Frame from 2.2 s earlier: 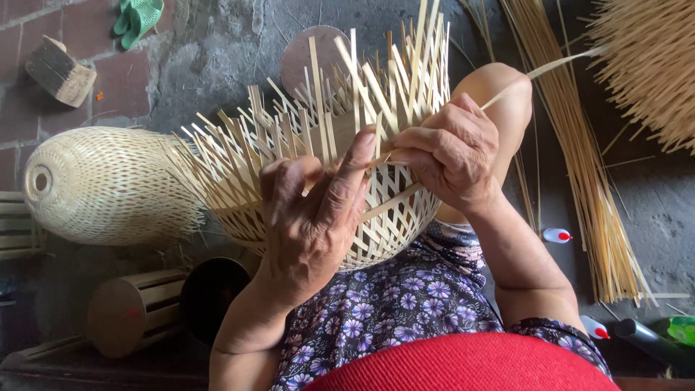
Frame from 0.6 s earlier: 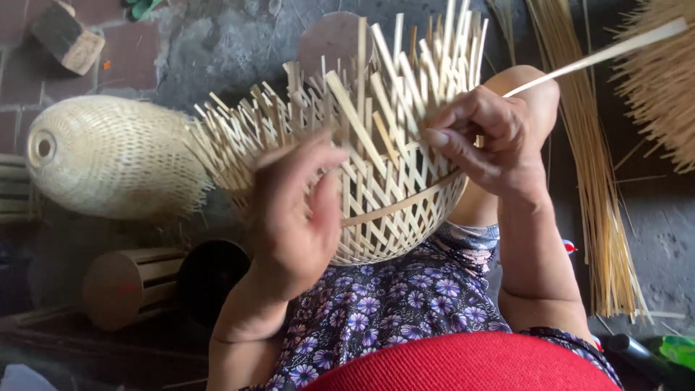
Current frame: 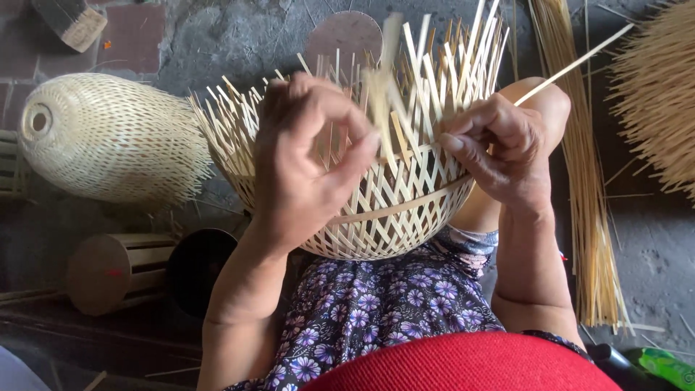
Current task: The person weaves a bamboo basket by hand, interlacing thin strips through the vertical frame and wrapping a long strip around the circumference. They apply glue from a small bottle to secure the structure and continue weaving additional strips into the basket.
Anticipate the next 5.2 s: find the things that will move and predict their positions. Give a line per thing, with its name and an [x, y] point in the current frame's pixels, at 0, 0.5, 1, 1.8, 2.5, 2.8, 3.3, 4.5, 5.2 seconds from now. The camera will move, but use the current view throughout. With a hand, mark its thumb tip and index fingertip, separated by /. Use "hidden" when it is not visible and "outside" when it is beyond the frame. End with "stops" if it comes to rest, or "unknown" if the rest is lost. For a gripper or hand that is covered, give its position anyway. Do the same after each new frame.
unfinished open-weave bamboo basket: [353, 154] [352, 153] [348, 157] [349, 153] [347, 159] [354, 154] [358, 154] [364, 149] [406, 141]
long flat bamboo strip: [548, 79] [551, 81] [548, 91] [558, 91] [559, 100] [619, 89] [654, 83] outside outside
left hand: [375, 127]/[361, 130] [381, 124]/[328, 45] [375, 111]/[341, 29] [368, 165]/[328, 101] [376, 197]/[356, 149] [393, 131]/[383, 100] [395, 138]/[403, 120] [398, 159]/[410, 137] [392, 161]/[404, 150]
right hand: [444, 137]/[455, 139] [444, 138]/[456, 136] [439, 138]/[453, 137] [442, 135]/[457, 134] [438, 139]/[452, 140] [439, 138]/[451, 136] [429, 142]/[444, 140] [432, 144]/[439, 134] [485, 143]/[499, 142]

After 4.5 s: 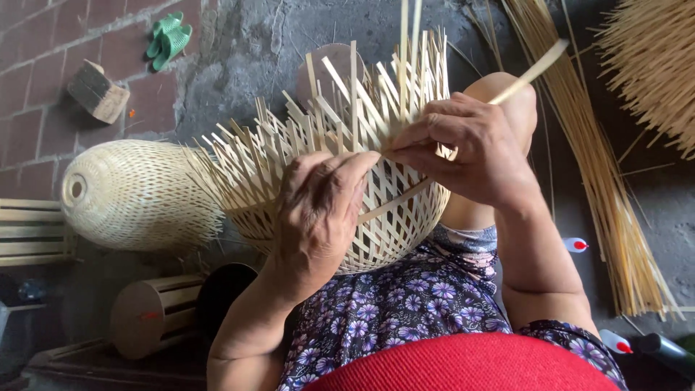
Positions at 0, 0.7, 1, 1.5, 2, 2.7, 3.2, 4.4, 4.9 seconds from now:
unfinished open-weave bamboo basket: [331, 168] [371, 156] [377, 149] [377, 137] [355, 152] [332, 157] [320, 155] [321, 153] [331, 149]
long flat bamboo strip: [505, 95] outside outside [650, 187] stops
small white glue bottle with red nozzle: [574, 245] [574, 245] [574, 245] [574, 245] [577, 244] [399, 79] [325, 67] [418, 117] [449, 128]
left hand: [366, 174]/[365, 152] [363, 175]/[369, 164] [342, 171]/[348, 162] [349, 166]/[361, 162] [384, 171]/[388, 151] [373, 182]/[379, 159] [376, 185]/[376, 155] [374, 187]/[373, 153] [380, 185]/[381, 152]
right hand: [394, 155]/[399, 145] [454, 147]/[467, 144] [541, 141]/[544, 146] [609, 228]/[632, 214] [563, 239]/[585, 238] [447, 163]/[452, 123] [434, 157]/[420, 123] [447, 157]/[394, 139] [457, 151]/[416, 133]

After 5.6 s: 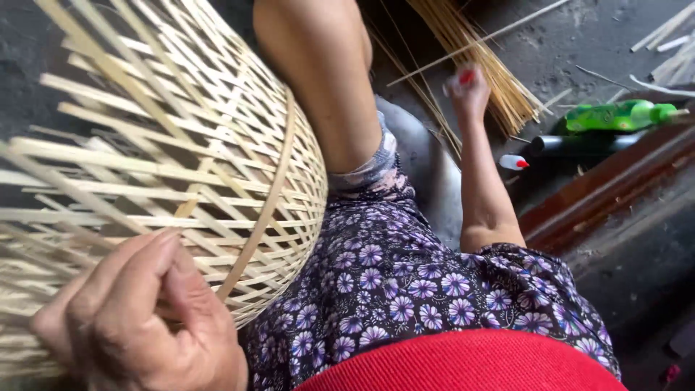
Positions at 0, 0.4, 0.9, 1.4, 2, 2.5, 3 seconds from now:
unfinished open-weave bamboo basket: [163, 174] [115, 252] [136, 257] [131, 275] [140, 271] [140, 272] [158, 259]
small white glue bottle with red nozzle: [460, 81] [434, 155] stops
left hand: [173, 260]/[168, 250] [203, 241]/[140, 240] [186, 253]/[119, 252] [196, 245]/[160, 248] [194, 242]/[173, 252] [136, 227]/[117, 233] [198, 213]/[168, 223]
right hand: [453, 72]/[461, 61] [436, 105]/[468, 69] [275, 129]/[260, 113] [180, 224]/[163, 207] [216, 214]/[220, 202] [202, 221]/[187, 211] [220, 207]/[206, 206]

